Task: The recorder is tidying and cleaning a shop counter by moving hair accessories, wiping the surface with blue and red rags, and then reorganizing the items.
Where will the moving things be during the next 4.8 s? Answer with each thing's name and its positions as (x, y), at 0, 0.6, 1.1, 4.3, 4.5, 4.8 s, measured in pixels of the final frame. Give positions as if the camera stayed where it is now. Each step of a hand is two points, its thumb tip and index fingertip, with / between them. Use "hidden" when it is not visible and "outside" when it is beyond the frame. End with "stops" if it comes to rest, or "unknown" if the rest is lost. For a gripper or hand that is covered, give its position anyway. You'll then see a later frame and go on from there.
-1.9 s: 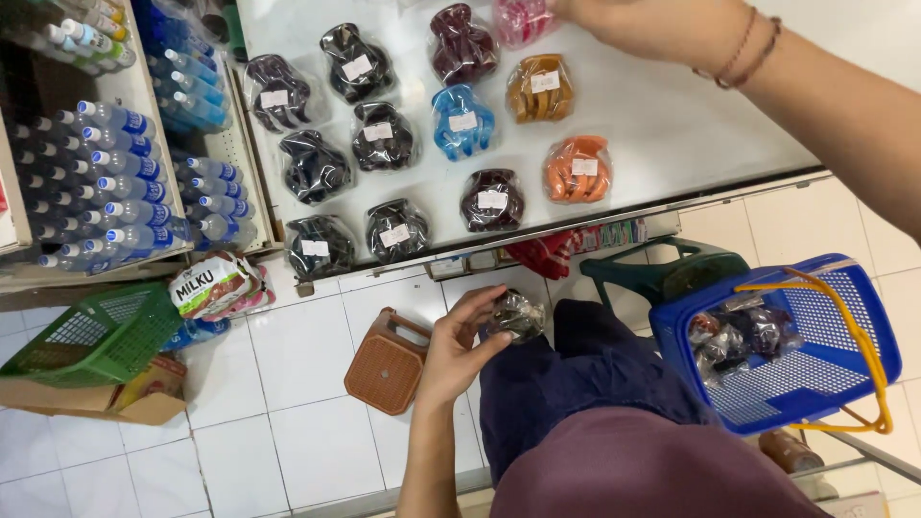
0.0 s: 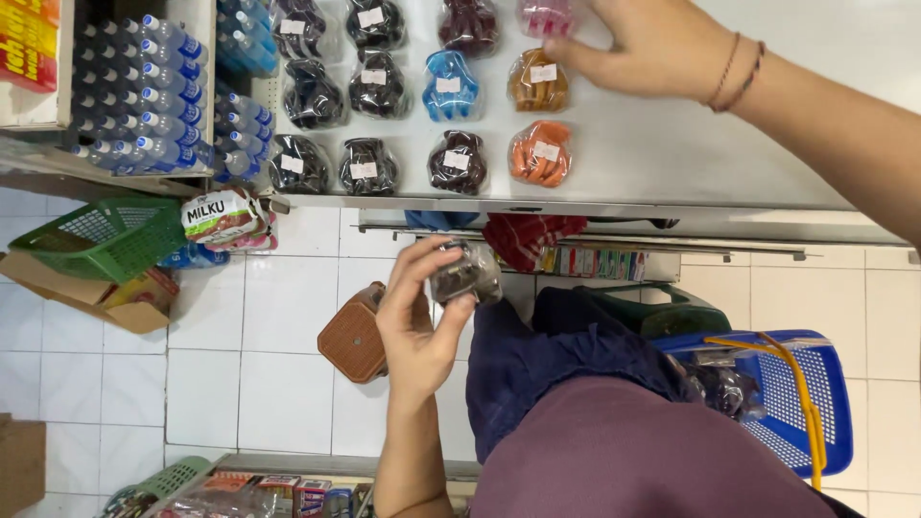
dark olive wrapped hair claw: (466, 273) (672, 148) (661, 151) (641, 142) stops
orange wrapped hair claw: (541, 154) (541, 154) (561, 150) (540, 155) stops
left hand: (472, 295)/(456, 254) (562, 186)/(558, 132) (560, 172)/(575, 112) (367, 164)/(343, 110) (430, 161)/(403, 111) (501, 192)/(501, 143)

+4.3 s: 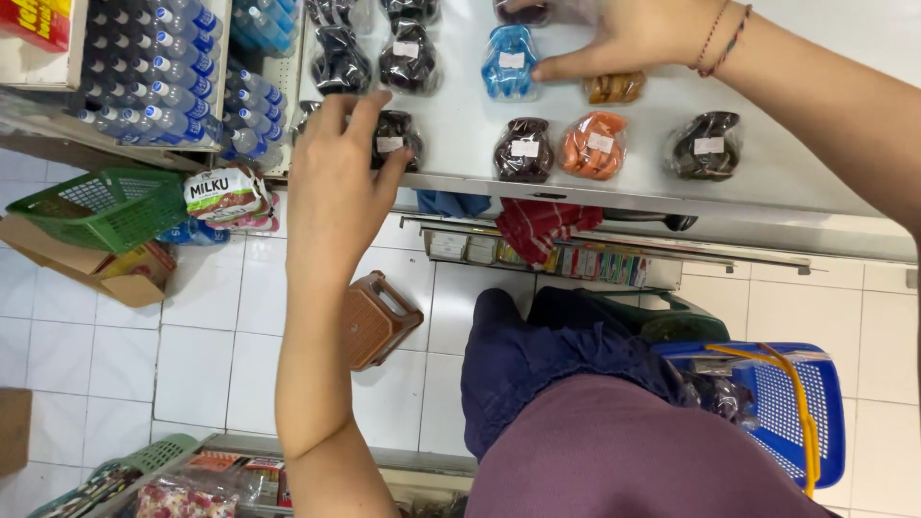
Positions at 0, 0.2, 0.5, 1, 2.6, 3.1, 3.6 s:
dark brown wrapped hair claw: (524, 150) (524, 150) (528, 159) (497, 147) stops
amber wrapped hair claw: (614, 86) (614, 86) (614, 86) (614, 86) (614, 86) (568, 48) (570, 60)
maroon wrapped hair claw: (524, 10) (524, 10) (524, 10) (524, 10) outside stops
left hand: (405, 152)/(385, 94) (473, 151)/(450, 97) (544, 188)/(550, 135) (489, 172)/(480, 109) (414, 144)/(383, 101) (416, 144)/(390, 100) (414, 152)/(393, 107)

